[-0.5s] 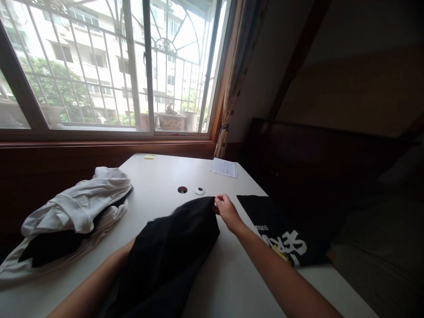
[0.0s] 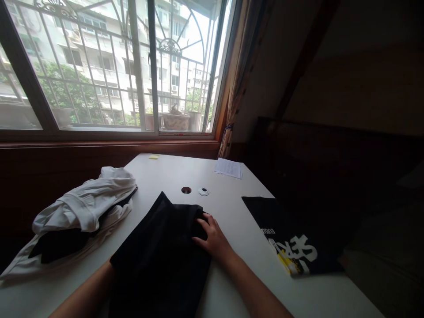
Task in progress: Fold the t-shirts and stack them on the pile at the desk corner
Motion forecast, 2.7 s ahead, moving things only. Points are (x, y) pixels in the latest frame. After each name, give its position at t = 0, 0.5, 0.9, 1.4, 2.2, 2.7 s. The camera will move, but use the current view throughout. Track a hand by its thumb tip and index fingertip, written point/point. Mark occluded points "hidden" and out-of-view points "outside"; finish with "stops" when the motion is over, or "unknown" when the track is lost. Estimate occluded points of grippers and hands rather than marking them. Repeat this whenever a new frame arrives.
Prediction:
plain black t-shirt: (162, 256) (167, 250) (173, 254) (177, 249) (182, 246) (182, 245)
right hand: (195, 238)/(196, 220) (216, 216)/(217, 215) (225, 210)/(227, 213) (197, 241)/(197, 222) (203, 233)/(203, 234) (204, 233)/(203, 234)

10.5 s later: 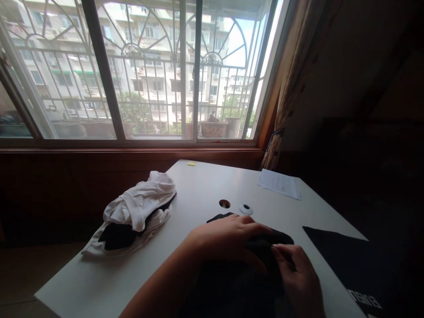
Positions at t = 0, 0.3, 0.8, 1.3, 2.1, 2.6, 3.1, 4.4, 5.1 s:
plain black t-shirt: (238, 274) (271, 275) (187, 214) (150, 187) (159, 203) stops
black t-shirt with white and yellow print: (364, 274) (364, 274) (364, 274) (364, 274) (364, 274) outside (407, 306) (243, 286) (221, 272)
left hand: (270, 274)/(280, 232) (261, 277)/(263, 244) unknown
right hand: (275, 251)/(276, 251) (300, 256)/(301, 254) (290, 257)/(290, 252) (275, 259)/(275, 261) (299, 251)/(291, 251) (395, 298)/(374, 278) (422, 284)/(410, 283) (270, 285)/(263, 270) (230, 254)/(225, 265)

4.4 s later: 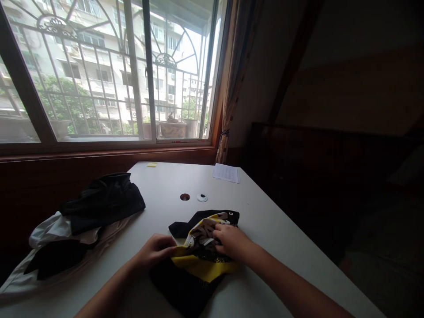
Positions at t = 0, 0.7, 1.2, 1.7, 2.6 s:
black t-shirt with white and yellow print: (197, 254) (179, 250) (138, 217) (108, 194) (113, 190)
left hand: (178, 248)/(177, 254) (178, 258)/(177, 225) unknown
right hand: (217, 247)/(213, 239) (186, 233)/(183, 244) (204, 233)/(199, 229) (200, 244)/(193, 243) (206, 233)/(201, 226)

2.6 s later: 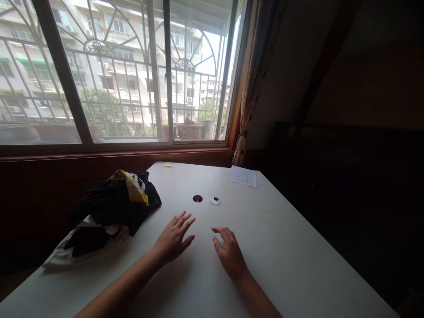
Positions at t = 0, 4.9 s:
right hand: (217, 238)/(211, 230) (210, 247)/(202, 239)

